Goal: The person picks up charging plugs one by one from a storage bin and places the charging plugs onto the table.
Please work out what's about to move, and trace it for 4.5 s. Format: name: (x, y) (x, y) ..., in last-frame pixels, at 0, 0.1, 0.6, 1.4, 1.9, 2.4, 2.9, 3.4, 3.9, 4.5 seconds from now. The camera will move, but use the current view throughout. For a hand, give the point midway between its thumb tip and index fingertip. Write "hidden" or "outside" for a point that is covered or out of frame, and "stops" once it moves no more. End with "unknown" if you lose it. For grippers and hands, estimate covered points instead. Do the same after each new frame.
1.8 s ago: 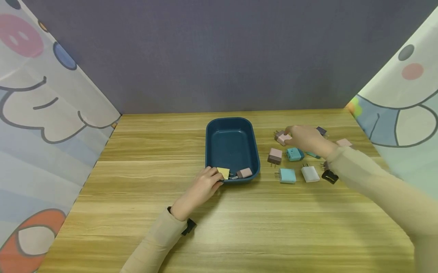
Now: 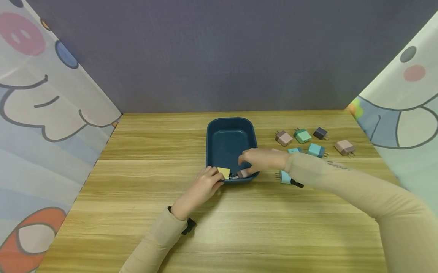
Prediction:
pink and brown charging plug: (243, 174) (243, 174) (243, 173) (242, 173) (241, 171) (242, 166) (248, 160) (257, 158) (266, 155) (283, 152)
right hand: (243, 172) (243, 173) (241, 175) (242, 177) (242, 175) (245, 168) (250, 164) (260, 160) (269, 157) (288, 154)

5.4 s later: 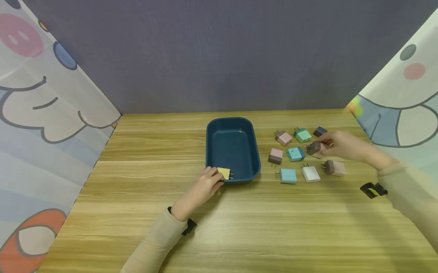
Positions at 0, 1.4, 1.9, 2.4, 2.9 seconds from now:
pink and brown charging plug: (316, 149) (356, 156) (359, 163) (359, 167) (358, 167)
right hand: (322, 148) (364, 156) (368, 163) stops

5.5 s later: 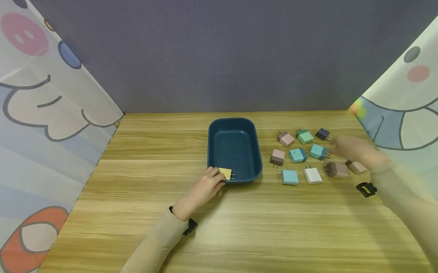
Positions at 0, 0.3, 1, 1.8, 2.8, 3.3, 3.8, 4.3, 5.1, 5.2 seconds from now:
yellow charging plug: (226, 174) (226, 174) (226, 174) (226, 174) (226, 174) (225, 173) (225, 170) (228, 163) (236, 158) (238, 157)

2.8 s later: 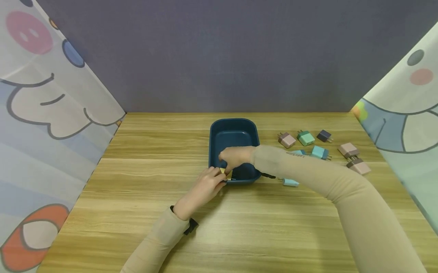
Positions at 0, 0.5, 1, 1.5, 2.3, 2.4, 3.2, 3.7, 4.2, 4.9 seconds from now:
yellow charging plug: (226, 173) (226, 173) (226, 171) (229, 163) (238, 158) (239, 158) (256, 154) (270, 156) (286, 162) (310, 168)
right hand: (221, 171) (221, 177) (226, 176) (227, 166) (236, 160) (237, 160) (255, 155) (270, 157) (287, 163) (310, 170)

